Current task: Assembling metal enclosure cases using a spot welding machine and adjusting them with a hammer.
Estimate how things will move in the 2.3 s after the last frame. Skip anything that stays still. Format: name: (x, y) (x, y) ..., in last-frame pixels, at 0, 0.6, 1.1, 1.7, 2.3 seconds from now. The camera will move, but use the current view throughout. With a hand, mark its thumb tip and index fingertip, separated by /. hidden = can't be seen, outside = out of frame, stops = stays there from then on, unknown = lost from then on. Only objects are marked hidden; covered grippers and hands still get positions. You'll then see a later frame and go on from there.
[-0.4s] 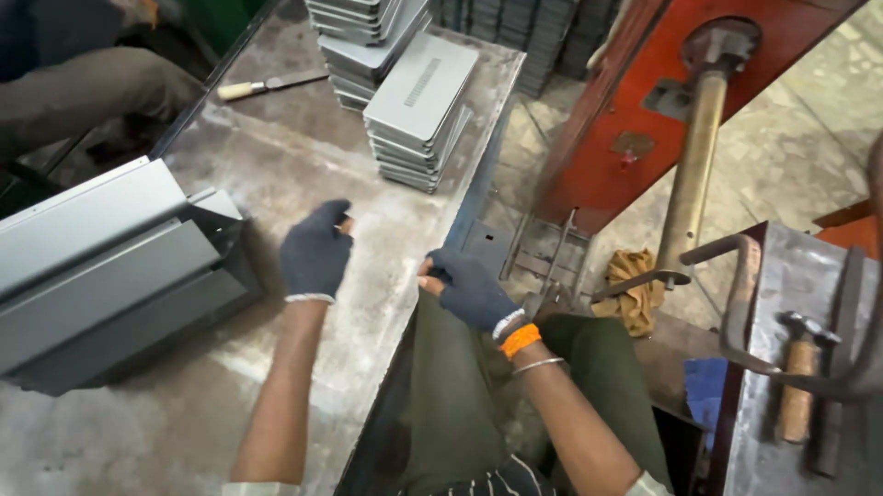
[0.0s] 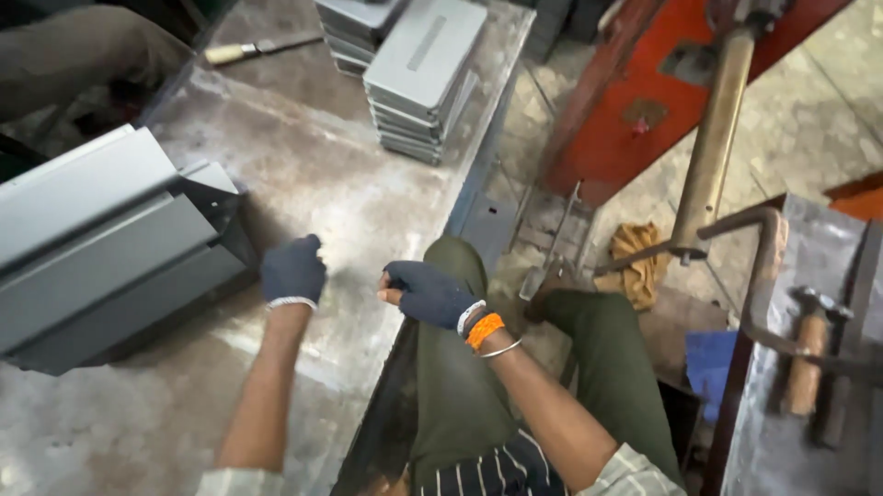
stack of long grey bent metal enclosure panels: (108, 255) (110, 268) (263, 244) (307, 228) (307, 228)
left hand: (321, 258)/(317, 254) (282, 275)/(279, 272) (422, 216)/(421, 219) (383, 191)/(368, 158) (361, 258)/(282, 223)
right hand: (384, 295)/(387, 291) (405, 301)/(406, 299) (407, 261)/(409, 248) (418, 247)/(419, 229) (396, 297)/(405, 275)

